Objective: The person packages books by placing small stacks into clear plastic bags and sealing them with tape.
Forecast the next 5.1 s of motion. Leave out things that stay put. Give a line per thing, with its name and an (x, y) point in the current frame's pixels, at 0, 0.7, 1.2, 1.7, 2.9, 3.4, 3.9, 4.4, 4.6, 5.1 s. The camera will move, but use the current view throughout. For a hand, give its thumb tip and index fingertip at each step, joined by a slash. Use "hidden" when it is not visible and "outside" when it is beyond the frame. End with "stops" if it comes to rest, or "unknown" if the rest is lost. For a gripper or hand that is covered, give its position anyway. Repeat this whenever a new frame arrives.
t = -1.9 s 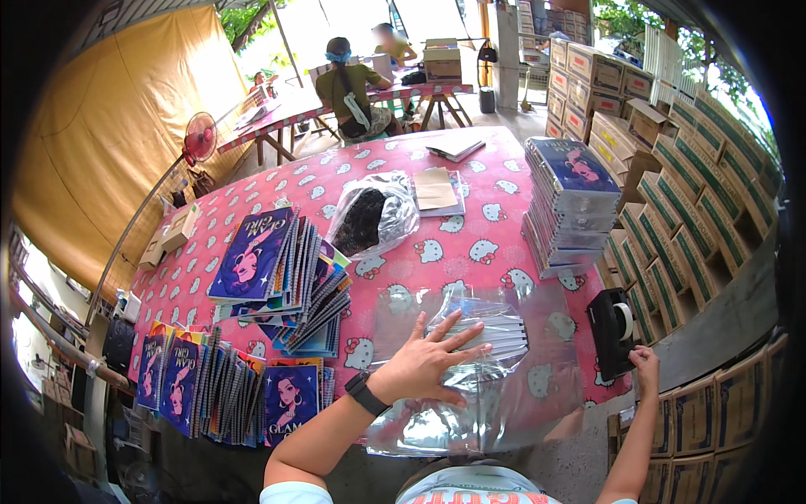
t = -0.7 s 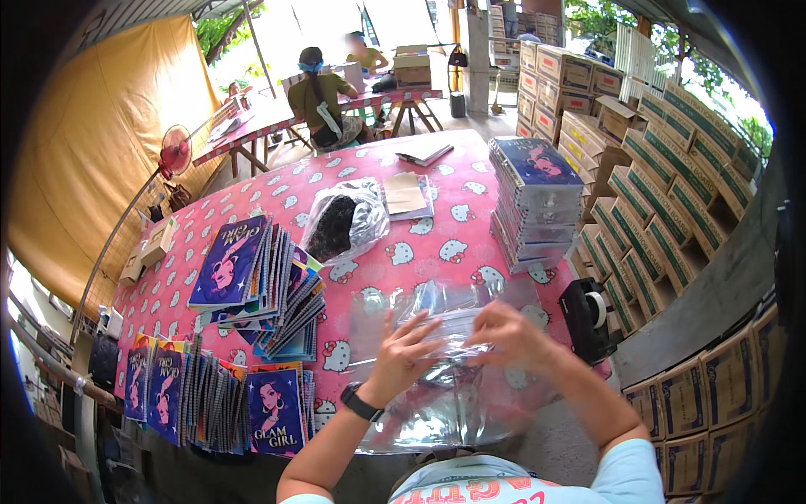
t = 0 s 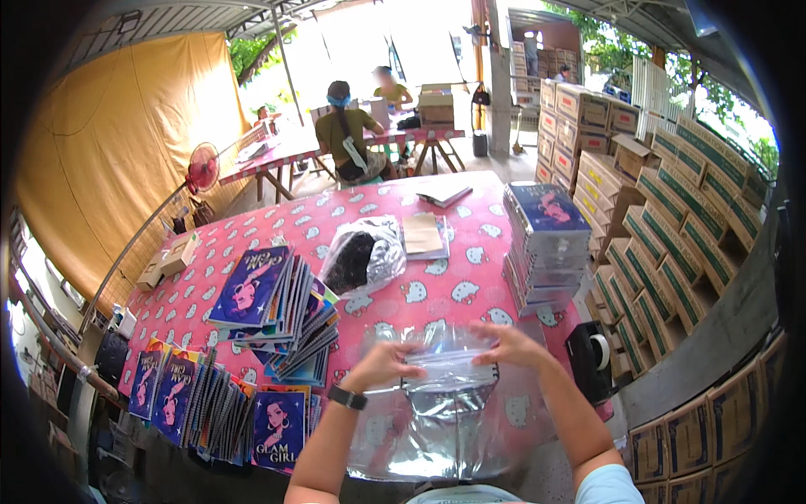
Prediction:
left hand: (423, 362)/(425, 346) (436, 386)/(445, 375) (441, 370)/(435, 347) (436, 356)/(434, 354) (429, 391)/(441, 378) (431, 380)/(438, 362) (436, 384)/(428, 362) (430, 358)/(427, 354) (423, 356)/(423, 355) (422, 356)/(423, 355)
right hand: (473, 356)/(467, 324) (467, 385)/(460, 374) (463, 365)/(472, 350) (610, 399)/(613, 399) (469, 388)/(460, 368) (470, 373)/(463, 366) (458, 384)/(469, 370) (567, 347)/(568, 345) (623, 386)/(625, 386) (612, 405)/(610, 409)

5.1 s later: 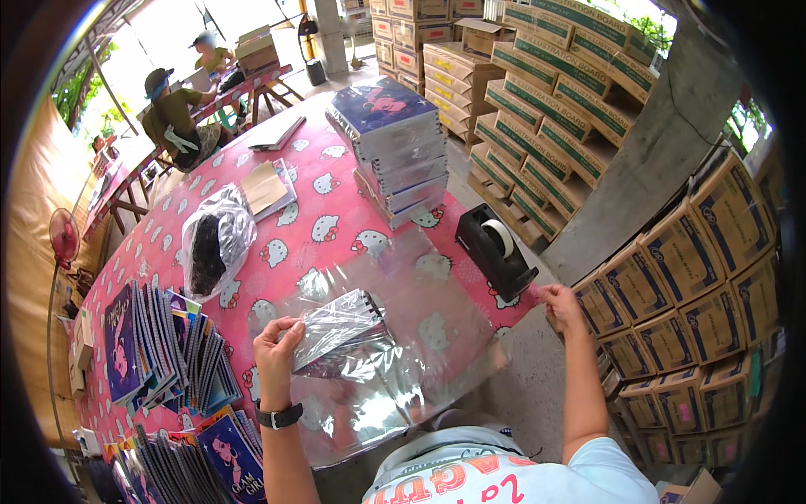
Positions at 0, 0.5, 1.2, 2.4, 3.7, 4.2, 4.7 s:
plastic-wrapped bundle of spiral notebooks: (338, 331) (342, 328) (332, 321) (338, 356) stops
left hand: (299, 327)/(301, 325) (310, 326)/(311, 324) (354, 340)/(311, 277) (282, 342)/(276, 316) (296, 367)/(297, 357) (329, 410)/(324, 391) (346, 428)/(314, 375)
right hand: (538, 287)/(537, 291) (310, 306)/(324, 287) (422, 328)/(424, 332) (365, 296)/(355, 259) (376, 371)/(364, 298) (393, 369)/(366, 344) (412, 368)/(362, 370)

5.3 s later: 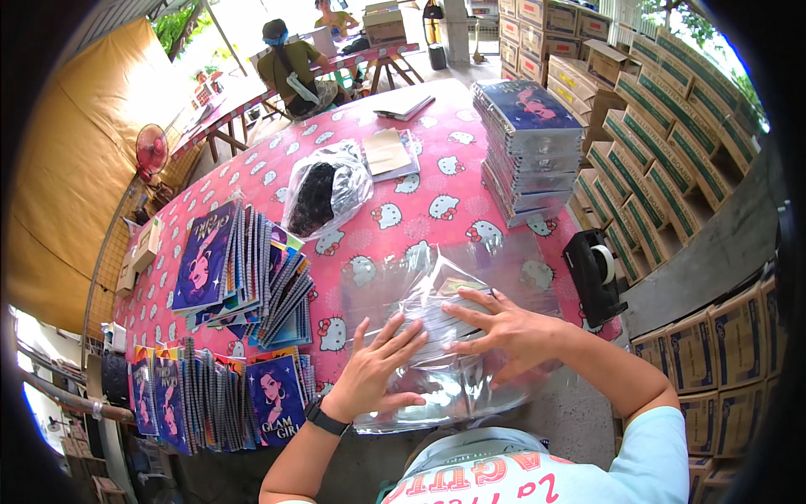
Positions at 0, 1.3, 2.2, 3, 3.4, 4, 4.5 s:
plastic-wrapped bundle of spiral notebooks: (435, 325) (451, 321) (448, 328) (454, 340) (450, 340) (444, 336) (439, 324)
left hand: (429, 403)/(426, 336) (433, 393)/(449, 332) (434, 299)/(433, 280) (439, 315)/(435, 298) (434, 375)/(434, 318) (424, 344)/(432, 333) (429, 311)/(423, 297)
right hand: (500, 382)/(450, 353) (557, 329)/(559, 337) (455, 300)/(451, 274) (440, 299)/(438, 290) (485, 368)/(458, 318) (466, 332)/(460, 327) (441, 311)/(440, 288)

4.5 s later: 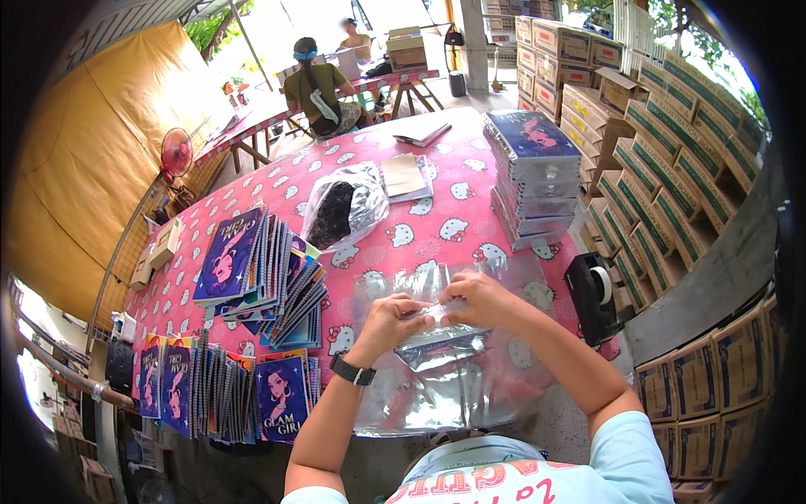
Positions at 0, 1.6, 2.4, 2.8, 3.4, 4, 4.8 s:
plastic-wrapped bundle of spiral notebooks: (440, 330) (443, 331) (445, 335) (456, 327) (527, 104) (536, 114) (536, 114)
stack of Glam Girl spiral notebooks: (228, 256) (228, 256) (228, 256) (228, 256) (228, 256) (228, 256) (271, 250)
left hand: (432, 320)/(427, 307) (437, 374)/(409, 344) (443, 375)/(410, 345) (448, 338)/(433, 320) (494, 263)/(472, 211) (222, 340)/(219, 334) (234, 291)/(231, 283)
right hand: (443, 320)/(443, 299) (618, 317)/(620, 318) (457, 352)/(467, 321) (483, 331)/(501, 292) (547, 148)/(545, 106) (369, 259)/(362, 255) (303, 236)/(305, 247)

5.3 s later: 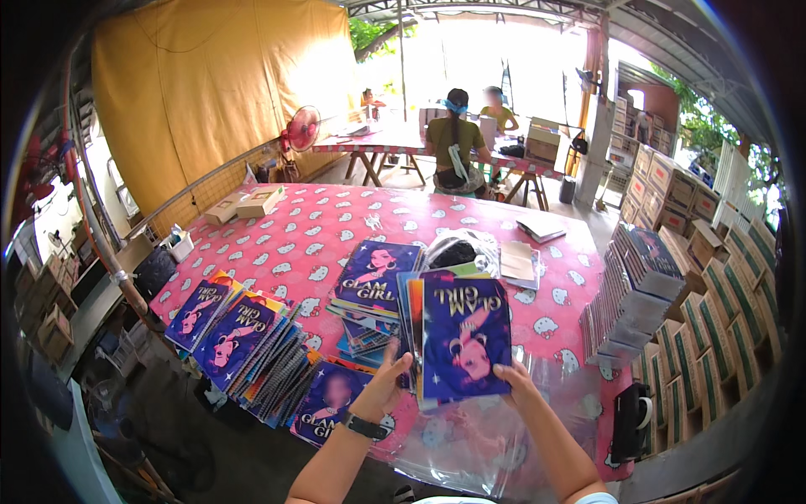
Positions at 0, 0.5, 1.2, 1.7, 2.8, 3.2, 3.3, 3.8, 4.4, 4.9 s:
stack of Glam Girl spiral notebooks: (461, 338) (514, 407) (543, 418) (528, 418) (521, 410) (516, 411) stops
left hand: (416, 357)/(406, 341) (488, 428)/(478, 379) (503, 435)/(512, 396) (499, 440)/(495, 399) (511, 404)/(505, 408) (507, 405)/(495, 410) (507, 405)/(494, 410) (496, 400)/(477, 385) (480, 399)/(472, 394) (487, 396)/(477, 394)
right hand: (495, 368)/(487, 350) (526, 433)/(546, 387) (570, 422)/(555, 409) (530, 445)/(547, 411) (569, 419)/(576, 418) (576, 428)/(583, 424) (579, 425)/(587, 420) (524, 436)/(530, 412) (533, 424)/(549, 409) (521, 421)/(544, 410)

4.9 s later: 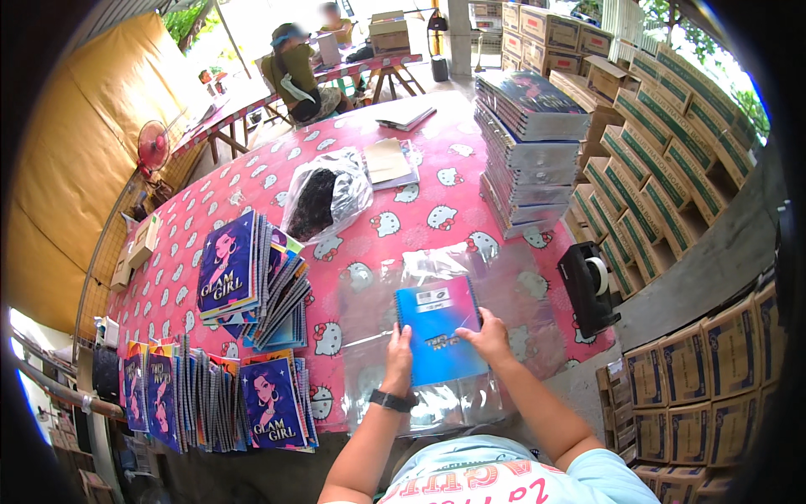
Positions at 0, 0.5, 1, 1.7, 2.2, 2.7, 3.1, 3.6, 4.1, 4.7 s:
clear plastic wrapping sheet: (426, 343) (429, 343) (427, 344) (425, 341) (428, 343) (438, 343) (428, 345) (446, 340) (443, 342) (442, 336)
left hand: (405, 324)/(400, 321) (403, 325)/(420, 322) (415, 334)/(404, 326) (372, 331)/(358, 319) (393, 345)/(378, 314) (447, 338)/(399, 296) (371, 342)/(347, 313) (419, 280)/(400, 255) (421, 356)/(422, 342) (411, 334)/(412, 316)

